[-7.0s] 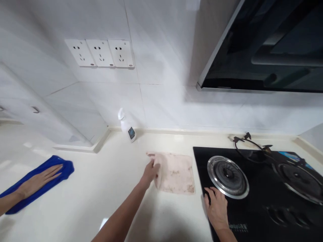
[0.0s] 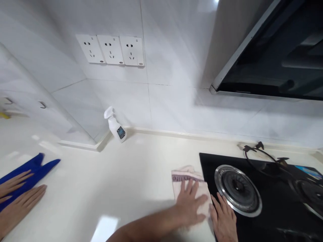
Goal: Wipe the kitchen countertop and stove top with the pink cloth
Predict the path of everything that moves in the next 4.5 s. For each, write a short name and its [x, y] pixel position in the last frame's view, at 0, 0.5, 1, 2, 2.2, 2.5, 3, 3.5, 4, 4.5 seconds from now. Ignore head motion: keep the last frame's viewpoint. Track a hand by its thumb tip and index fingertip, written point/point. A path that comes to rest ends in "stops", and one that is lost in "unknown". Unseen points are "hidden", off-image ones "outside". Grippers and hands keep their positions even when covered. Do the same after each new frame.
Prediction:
pink cloth with purple stripe: [191, 192] [129, 178] [164, 171] [105, 185] [117, 201] [151, 217] [162, 216] outside [188, 216] [190, 216]
left hand: [208, 218]/[208, 196] [144, 183]/[141, 174] [172, 181]/[170, 173] [122, 178]/[114, 170] [130, 203]/[126, 189] [164, 239]/[164, 213] [173, 230]/[171, 208] [114, 238]/[104, 227] outside/[200, 213] [145, 204]/[144, 190]
right hand: [211, 207]/[212, 196] [209, 208]/[212, 196] [209, 206]/[211, 194] [209, 206]/[211, 194] [210, 207]/[212, 195] [209, 207]/[211, 194] [210, 210]/[211, 195] [210, 211]/[211, 196] [211, 211]/[211, 196] [204, 212]/[203, 195]

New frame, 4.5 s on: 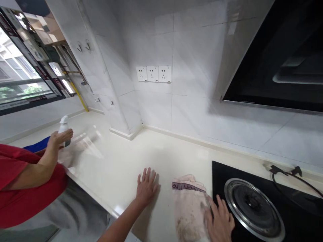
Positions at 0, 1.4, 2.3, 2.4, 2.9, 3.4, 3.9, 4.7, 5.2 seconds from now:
pink cloth with purple stripe: [191, 208] [219, 170] [206, 181] [202, 169] [189, 185] [179, 174] [170, 165] [210, 159] [212, 190]
right hand: [205, 208]/[208, 197] [211, 165]/[212, 162] [195, 181]/[194, 173] [190, 170]/[193, 163] [178, 194]/[177, 180] unknown

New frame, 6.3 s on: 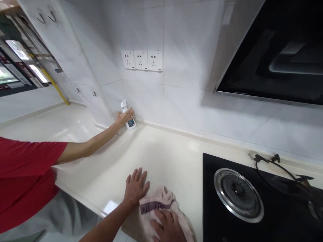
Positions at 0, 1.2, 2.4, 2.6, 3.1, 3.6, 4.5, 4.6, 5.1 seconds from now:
pink cloth with purple stripe: [164, 215] [205, 173] [175, 218] [154, 214] [192, 240] [213, 234] [204, 173] [204, 169] [215, 158]
right hand: [152, 239]/[151, 219] [195, 170]/[198, 163] [165, 241]/[163, 218] outside/[139, 221] outside outside/[209, 233] [198, 172]/[196, 168] [199, 167]/[197, 163] [210, 155]/[209, 151]

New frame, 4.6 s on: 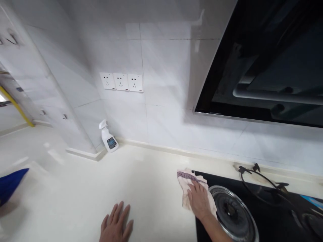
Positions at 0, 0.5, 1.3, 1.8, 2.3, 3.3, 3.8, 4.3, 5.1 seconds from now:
pink cloth with purple stripe: [196, 192] [205, 176] [238, 188] [263, 218] outside [185, 183] [146, 200] [182, 169] [169, 181]
right hand: [190, 191]/[188, 186] [201, 173]/[199, 168] [237, 190]/[232, 187] [252, 214]/[248, 207] [255, 238]/[261, 236] [177, 182]/[178, 173] [138, 207]/[136, 193] [176, 171]/[178, 165] [160, 183]/[161, 174]

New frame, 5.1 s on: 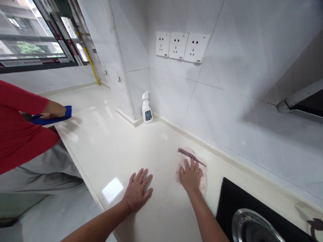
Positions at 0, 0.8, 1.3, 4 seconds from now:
pink cloth with purple stripe: [192, 170] [173, 175] [173, 175] [164, 142]
left hand: [150, 189]/[152, 176] [150, 190]/[152, 177] [149, 189]/[152, 176] [173, 152]/[172, 146]
right hand: [182, 168]/[185, 161] [214, 194]/[218, 187] [215, 191]/[224, 189] [215, 189]/[223, 186]

